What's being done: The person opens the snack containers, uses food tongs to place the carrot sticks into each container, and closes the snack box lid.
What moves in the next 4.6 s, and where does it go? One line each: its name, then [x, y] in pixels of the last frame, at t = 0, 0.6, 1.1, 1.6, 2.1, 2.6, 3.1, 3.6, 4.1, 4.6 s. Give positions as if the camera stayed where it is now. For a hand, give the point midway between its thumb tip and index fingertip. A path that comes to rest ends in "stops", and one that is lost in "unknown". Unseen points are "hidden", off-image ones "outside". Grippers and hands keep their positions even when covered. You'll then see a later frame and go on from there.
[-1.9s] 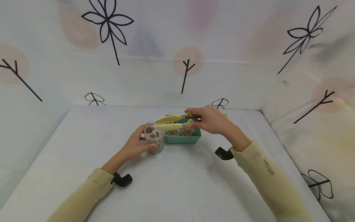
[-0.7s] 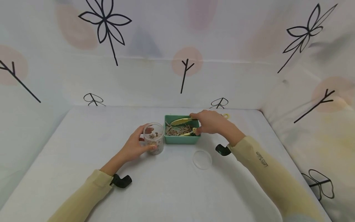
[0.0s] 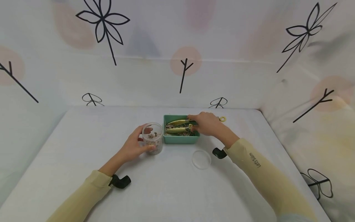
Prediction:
yellow food tongs: [193, 125] [195, 124] [202, 119] [204, 120] [204, 121] [197, 116] [180, 121] [183, 127] [184, 127] [189, 124]
bunch of pale snack sticks: hidden [173, 126] [176, 119] [178, 120] [177, 121] [166, 115] [147, 120] [151, 127] hidden hidden
right hand: [194, 125] [196, 124] [204, 120] [207, 123] [206, 123] [200, 117] [183, 123] [185, 129] [186, 129] [193, 126]

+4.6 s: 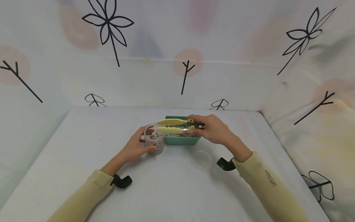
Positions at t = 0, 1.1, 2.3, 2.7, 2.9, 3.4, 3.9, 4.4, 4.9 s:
yellow food tongs: [190, 125] [207, 124] [199, 126] [205, 123] [208, 123] [210, 123] [204, 118] [189, 119] [181, 120]
bunch of pale snack sticks: hidden hidden [174, 129] [177, 125] [179, 125] [180, 123] [172, 119] [157, 127] hidden
right hand: [194, 127] [208, 125] [202, 126] [208, 124] [211, 125] [212, 124] [206, 119] [191, 122] [183, 125]

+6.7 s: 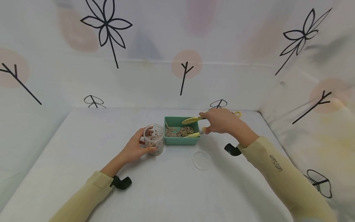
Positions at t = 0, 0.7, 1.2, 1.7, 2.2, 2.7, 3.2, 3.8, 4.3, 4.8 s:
yellow food tongs: [207, 124] [203, 124] [201, 125] [206, 122] [206, 120] [206, 120] [200, 114] [184, 122] [185, 127] [185, 127]
bunch of pale snack sticks: hidden hidden [178, 129] [178, 124] [175, 120] [175, 118] [165, 113] [149, 122] [151, 128] hidden
right hand: [207, 124] [204, 128] [204, 129] [208, 124] [208, 122] [209, 121] [203, 115] [186, 123] [188, 128] [187, 127]

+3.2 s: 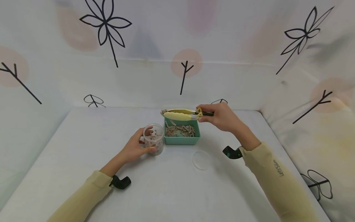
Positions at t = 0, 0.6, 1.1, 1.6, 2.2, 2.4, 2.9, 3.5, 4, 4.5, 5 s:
yellow food tongs: [200, 113] [184, 122] [185, 126] [185, 126] [197, 122] [200, 123] [197, 125] [194, 127] [193, 127] [192, 127] [194, 125]
bunch of pale snack sticks: [165, 113] [149, 121] [151, 128] hidden hidden hidden hidden hidden hidden hidden hidden
right hand: [203, 115] [186, 123] [188, 128] [187, 127] [200, 121] [204, 123] [197, 126] [196, 127] [194, 127] [194, 129] [197, 125]

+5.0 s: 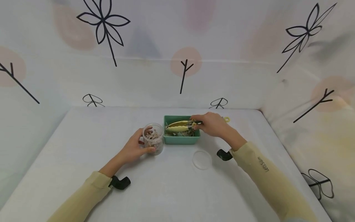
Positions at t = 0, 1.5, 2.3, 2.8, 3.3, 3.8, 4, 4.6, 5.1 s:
yellow food tongs: [194, 125] [205, 114] [186, 123] [186, 125] [203, 120] [225, 123] [229, 127] [234, 133] [232, 134]
bunch of pale snack sticks: [170, 127] [175, 113] [154, 124] hidden hidden hidden hidden hidden hidden
right hand: [197, 125] [209, 115] [189, 124] [189, 126] [206, 120] [229, 123] [232, 127] [241, 132] [239, 134]

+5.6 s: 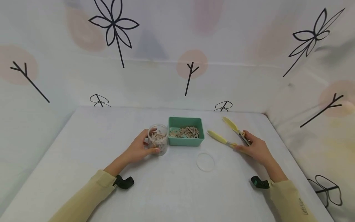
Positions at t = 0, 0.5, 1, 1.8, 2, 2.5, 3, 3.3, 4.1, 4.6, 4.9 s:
clear plastic snack jar: [158, 140] [158, 140] [158, 140] [158, 140] [158, 140] [158, 140] [157, 140] [159, 139] [165, 150] [171, 155] [171, 156]
clear round plastic lid: [206, 162] [206, 162] [206, 162] [206, 162] [206, 161] [206, 161] [205, 156] [206, 153] [195, 152] [185, 154] [182, 155]
left hand: [163, 140] [163, 140] [163, 140] [163, 140] [163, 140] [163, 140] [163, 141] [163, 140] [173, 151] [178, 157] [179, 158]
right hand: [245, 138] [251, 138] [229, 148] [209, 159] [208, 161] [208, 161] [210, 154] [209, 152] [198, 152] [189, 153] [187, 154]

